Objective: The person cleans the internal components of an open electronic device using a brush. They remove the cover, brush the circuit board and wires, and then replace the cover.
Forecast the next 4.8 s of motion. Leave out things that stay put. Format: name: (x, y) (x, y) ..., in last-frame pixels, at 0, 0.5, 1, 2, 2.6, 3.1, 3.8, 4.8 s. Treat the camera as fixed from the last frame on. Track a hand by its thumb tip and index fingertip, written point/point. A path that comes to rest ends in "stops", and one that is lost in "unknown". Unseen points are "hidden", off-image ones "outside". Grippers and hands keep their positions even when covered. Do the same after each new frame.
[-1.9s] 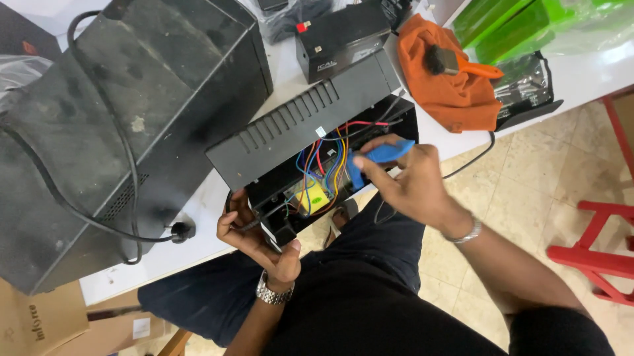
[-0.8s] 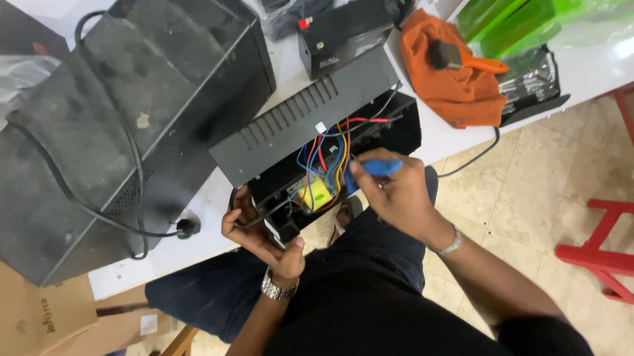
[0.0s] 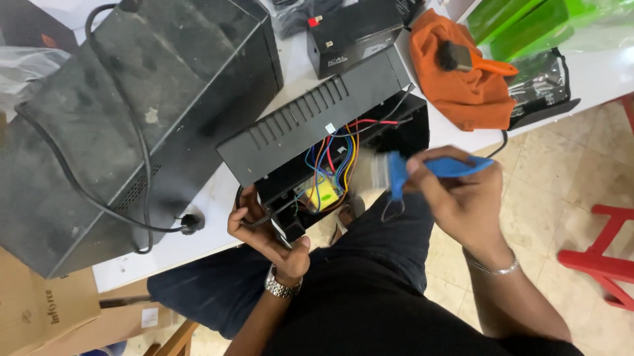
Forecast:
blue-handled paintbrush: (416, 170) (379, 176) (404, 222) (410, 193) (382, 168) (374, 185) (372, 180) (380, 178)
right hand: (405, 163)/(402, 167) (365, 171)/(365, 174) (390, 216)/(392, 219) (402, 186)/(411, 187) (368, 161)/(384, 165) (360, 178)/(375, 185) (355, 171)/(368, 182) (365, 174)/(375, 176)

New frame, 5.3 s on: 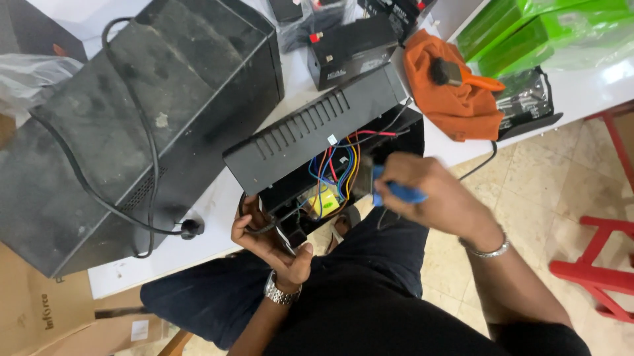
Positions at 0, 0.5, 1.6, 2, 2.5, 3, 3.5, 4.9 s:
blue-handled paintbrush: (390, 189) (368, 182) (378, 181) (437, 181) (407, 170) (414, 165) (419, 165) (417, 161)
right hand: (374, 191)/(382, 192) (350, 179)/(352, 169) (358, 179)/(363, 178) (421, 179)/(425, 175) (387, 161)/(405, 168) (400, 152)/(406, 165) (406, 149)/(417, 164) (403, 154)/(408, 159)

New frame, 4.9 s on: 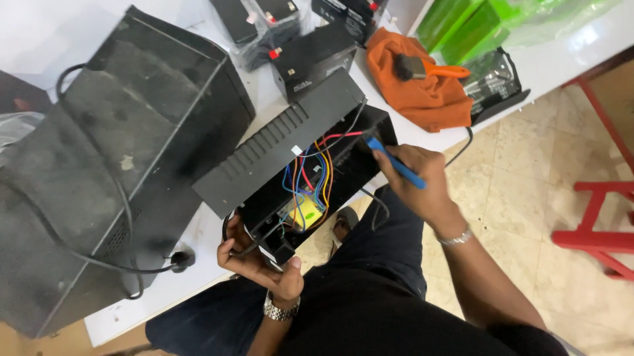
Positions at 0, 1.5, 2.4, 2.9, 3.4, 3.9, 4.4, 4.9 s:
blue-handled paintbrush: (390, 159) (463, 161) (374, 232) (378, 256) (404, 193) (366, 227) (393, 225) (399, 231)
small open black UPS unit: (297, 167) (302, 172) (294, 160) (295, 160) (298, 162) (311, 147) (301, 150) (302, 170)
left hand: (297, 257)/(233, 240) (298, 259)/(240, 244) (285, 247)/(227, 229) (280, 241)/(223, 233) (278, 236)/(219, 232) (280, 214)/(219, 214) (264, 225)/(210, 223) (268, 246)/(216, 240)
right hand: (375, 154)/(381, 158) (458, 144)/(454, 157) (361, 232)/(354, 226) (360, 260)/(354, 258) (388, 192)/(381, 190) (346, 227)/(340, 225) (373, 221)/(368, 216) (388, 228)/(382, 227)

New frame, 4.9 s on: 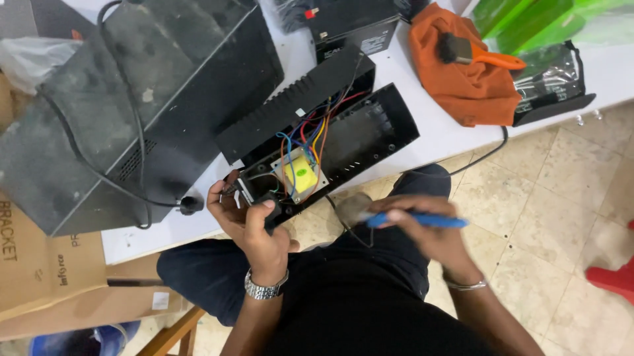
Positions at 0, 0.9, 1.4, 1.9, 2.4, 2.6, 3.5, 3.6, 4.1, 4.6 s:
blue-handled paintbrush: (398, 218) (329, 184) (324, 207) (277, 159) (276, 160) (257, 161) (265, 151) (253, 164) (366, 135) (385, 160)
small open black UPS unit: (314, 137) (302, 138) (293, 133) (287, 133) (279, 142) (280, 140) (280, 143) (285, 142) (287, 134) (313, 124)
left hand: (265, 204)/(217, 188) (259, 187)/(218, 175) (251, 186)/(219, 173) (245, 183)/(219, 173) (263, 201)/(218, 167) (264, 201)/(226, 165) (263, 194)/(227, 163) (265, 195)/(229, 163) (261, 196)/(226, 164) (350, 147)/(305, 139)
right hand: (388, 212)/(382, 210) (307, 179)/(312, 185) (311, 208)/(312, 204) (262, 159)/(265, 162) (274, 171)/(270, 168) (247, 173)/(242, 172) (258, 160)/(274, 156) (239, 178)/(247, 169) (350, 149)/(352, 144) (371, 168)/(367, 158)

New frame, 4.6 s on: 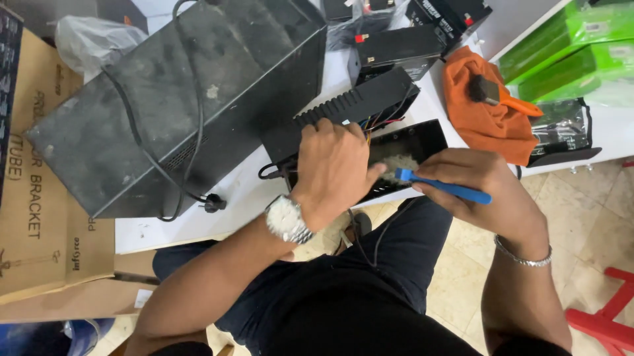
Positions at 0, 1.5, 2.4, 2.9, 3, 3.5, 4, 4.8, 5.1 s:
blue-handled paintbrush: (431, 183) (405, 153) (353, 162) (325, 160) (331, 154) (402, 205) (410, 203) (347, 203) (360, 181)
small open black UPS unit: (355, 140) (350, 144) (337, 145) (329, 146) (328, 143) (336, 137) (344, 132) (341, 141) (338, 140)
left hand: (387, 166)/(346, 153) (294, 174)/(312, 158) (291, 179)/(295, 151) (291, 181)/(295, 151) (291, 181)/(293, 151) (290, 173)/(296, 146) (307, 186)/(299, 154) (323, 220)/(284, 166) (321, 219)/(279, 159)
right hand: (416, 189)/(413, 179) (381, 157)/(380, 147) (341, 174)/(335, 165) (329, 151)/(342, 164) (314, 156)/(319, 151) (395, 214)/(387, 206) (396, 197)/(399, 192) (337, 206)/(329, 185) (340, 192)/(332, 171)

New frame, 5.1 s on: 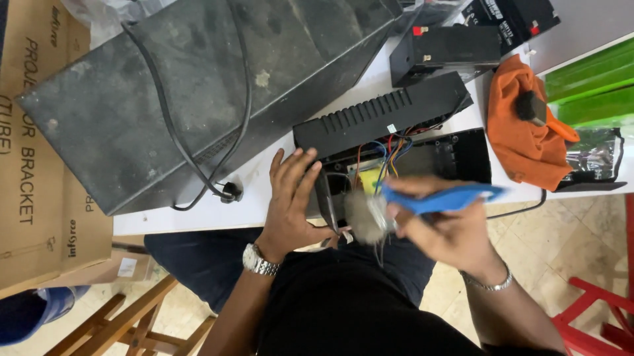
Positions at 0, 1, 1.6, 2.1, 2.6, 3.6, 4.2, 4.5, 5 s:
blue-handled paintbrush: (416, 204) (411, 208) (463, 205) (407, 217) (404, 235) (287, 208) (530, 241) (444, 238) (434, 260)
small open black UPS unit: (390, 149) (395, 152) (396, 151) (396, 155) (391, 152) (385, 163) (388, 167) (394, 147) (407, 150)
left hand: (356, 230)/(323, 162) (356, 226)/(326, 163) (356, 225)/(322, 164) (357, 226)/(323, 163) (352, 222)/(321, 163) (336, 236)/(288, 145) (349, 240)/(303, 156) (353, 219)/(319, 152) (368, 223)/(328, 155)
right hand: (390, 211)/(385, 187) (383, 208)/(377, 195) (445, 193)/(451, 176) (378, 212)/(382, 195) (374, 233)/(369, 219) (304, 206)/(316, 204) (510, 249)/(550, 216) (445, 275)/(438, 253) (422, 261)/(418, 254)

